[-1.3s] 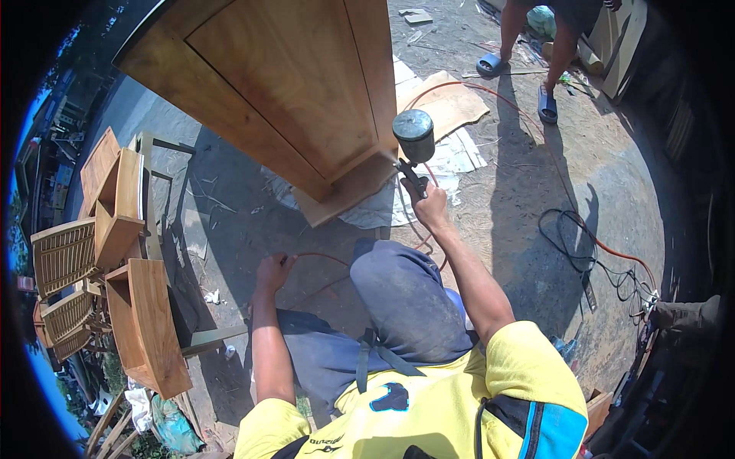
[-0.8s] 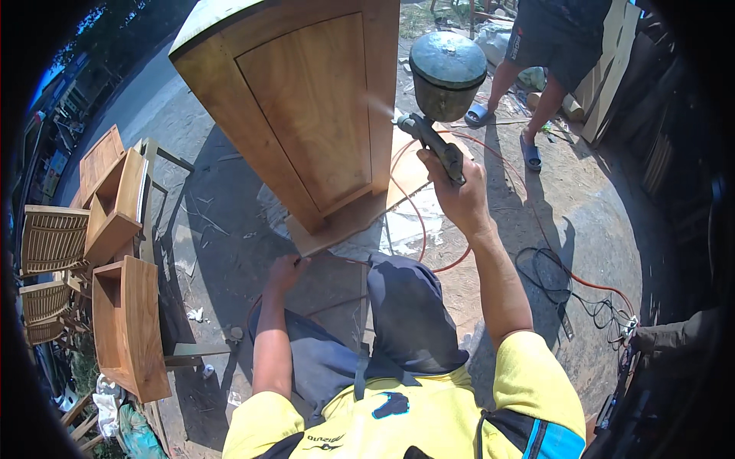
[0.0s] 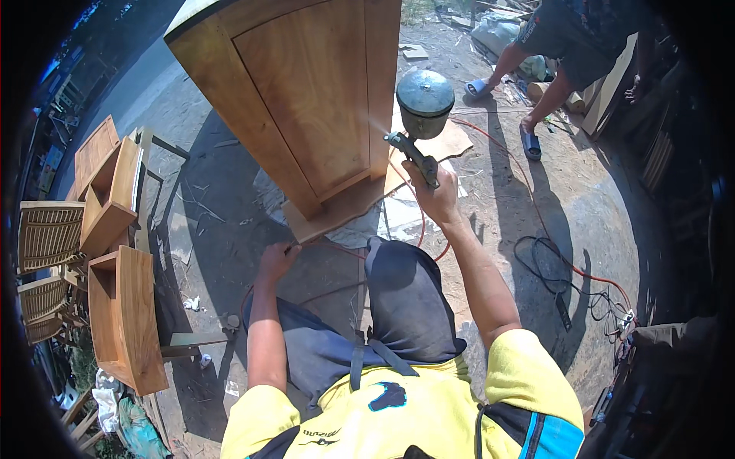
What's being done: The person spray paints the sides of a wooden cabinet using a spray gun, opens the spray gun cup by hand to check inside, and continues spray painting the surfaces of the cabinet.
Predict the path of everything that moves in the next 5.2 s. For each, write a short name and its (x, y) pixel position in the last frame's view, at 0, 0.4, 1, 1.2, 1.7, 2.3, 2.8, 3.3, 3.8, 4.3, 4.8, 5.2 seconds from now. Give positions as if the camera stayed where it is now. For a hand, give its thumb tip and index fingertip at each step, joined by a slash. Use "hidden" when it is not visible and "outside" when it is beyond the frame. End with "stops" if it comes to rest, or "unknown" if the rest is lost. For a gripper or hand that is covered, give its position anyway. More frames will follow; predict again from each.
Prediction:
spray gun with metal cup: (421, 124) (401, 167) (443, 76) (475, 27) (455, 100) (415, 170) (488, 59) outside outside outside outside outside
red air hose: (354, 254) (340, 266) (446, 252) (409, 237) (433, 253) (346, 263) (394, 251) (423, 279) (339, 300) (140, 357) (156, 324) (157, 248)
left hand: (300, 249)/(290, 254) (294, 258)/(285, 261) (303, 245)/(294, 250) (304, 243)/(296, 247) (298, 249)/(289, 253) (296, 264)/(285, 270) (296, 282)/(284, 292) (248, 354)/(240, 370) (162, 360)/(167, 377) (113, 335)/(118, 349) (113, 313)/(117, 330) (111, 284)/(112, 305)
right hand: (404, 167)/(412, 170) (398, 201)/(408, 203) (427, 136)/(430, 135) (442, 91)/(447, 86) (432, 140)/(437, 145) (408, 200)/(415, 204) (473, 98)/(476, 105) outside outside outside/(200, 19) outside outside/(392, 8)

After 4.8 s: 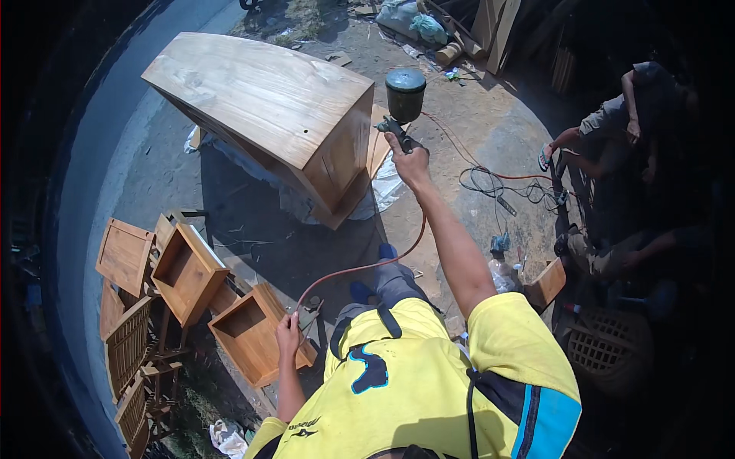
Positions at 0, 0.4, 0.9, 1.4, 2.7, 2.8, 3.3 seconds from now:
spray gun with metal cup: (402, 109) (410, 104) (427, 153) (394, 204) (400, 215) (416, 217) (452, 163)
red air hose: (373, 265) (369, 242) (354, 246) (437, 141) stops
left hand: (295, 313)/(296, 324) (290, 297)/(293, 309) (279, 276)/(278, 280) (328, 221)/(325, 183) (406, 230)/(391, 186) (423, 235)/(411, 189) (450, 180)/(451, 140)
right hand: (386, 136)/(395, 148) (395, 127)/(397, 145) (405, 175)/(406, 192) (366, 230)/(371, 230) (391, 225)/(406, 182) (409, 229)/(424, 186) (445, 167)/(464, 130)

